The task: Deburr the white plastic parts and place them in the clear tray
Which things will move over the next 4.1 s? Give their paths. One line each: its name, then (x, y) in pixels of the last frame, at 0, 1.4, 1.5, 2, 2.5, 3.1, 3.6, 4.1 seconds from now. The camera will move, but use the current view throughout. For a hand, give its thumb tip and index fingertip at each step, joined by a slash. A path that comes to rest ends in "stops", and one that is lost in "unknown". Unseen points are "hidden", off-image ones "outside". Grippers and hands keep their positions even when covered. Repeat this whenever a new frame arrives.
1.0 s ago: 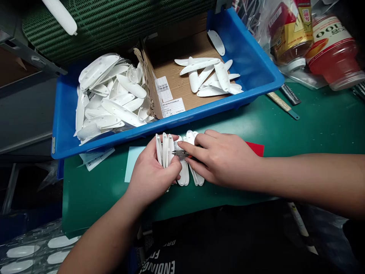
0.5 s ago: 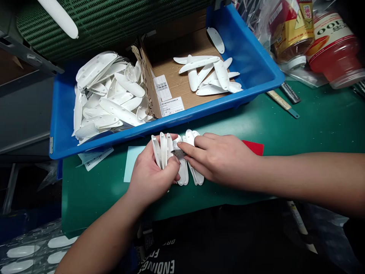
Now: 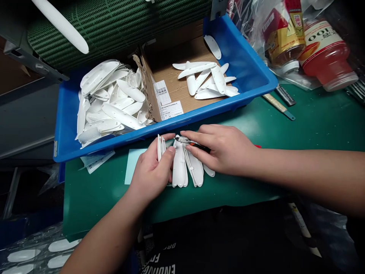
black and red flush cutters: (189, 142) (180, 159) (180, 159) (179, 159) (189, 143) (195, 139) (193, 152) (192, 151)
stack of white plastic shells: (162, 149) (162, 154) (162, 154) (162, 155) (166, 156) (167, 154) (173, 154) (173, 155)
left hand: (173, 147)/(172, 138) (171, 161)/(170, 134) (171, 161)/(169, 134) (171, 164)/(168, 135) (173, 153)/(166, 133) (184, 158)/(175, 135) (186, 159)/(177, 135) (185, 159)/(178, 135)
right hand: (189, 147)/(182, 133) (184, 164)/(179, 151) (184, 164)/(178, 151) (184, 164)/(179, 152) (188, 148)/(180, 134) (194, 145)/(187, 132) (197, 155)/(194, 148) (198, 154)/(196, 147)

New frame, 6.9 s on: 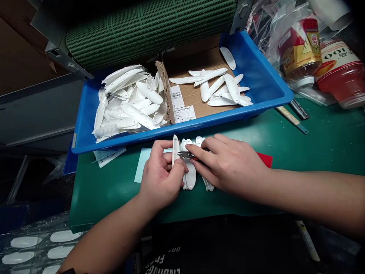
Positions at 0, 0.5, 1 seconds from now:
black and red flush cutters: (188, 155) (204, 139) (242, 142)
stack of white plastic shells: (176, 151) (178, 155) (184, 165)
left hand: (183, 157)/(177, 148) (182, 154)/(180, 145) (183, 158)/(181, 137)
right hand: (194, 160)/(190, 147) (203, 146)/(195, 131) (235, 149)/(237, 133)

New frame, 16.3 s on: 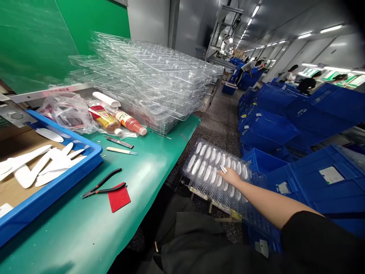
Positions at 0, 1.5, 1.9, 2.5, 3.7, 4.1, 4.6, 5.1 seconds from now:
loose bunch of white plastic shells: (43, 164) (43, 164) (43, 164) (43, 164) (43, 164) (45, 173) (28, 170) (19, 175)

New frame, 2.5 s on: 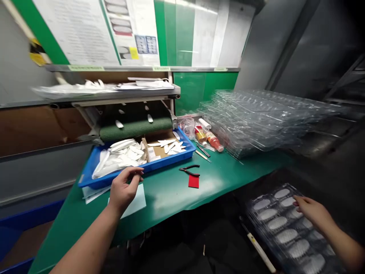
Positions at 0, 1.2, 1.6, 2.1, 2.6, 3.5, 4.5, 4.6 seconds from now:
loose bunch of white plastic shells: (170, 146) (170, 146) (171, 149) (167, 145) (165, 146) (162, 143) (169, 146) (170, 145)
left hand: (139, 173)/(142, 171) (146, 162)/(150, 160) stops
right hand: (290, 192)/(288, 203) (179, 154)/(171, 139) (180, 156)/(173, 147) (173, 149)/(171, 144) (167, 149)/(169, 146) (163, 146)/(164, 142) (169, 150)/(168, 143) (170, 149)/(168, 143)

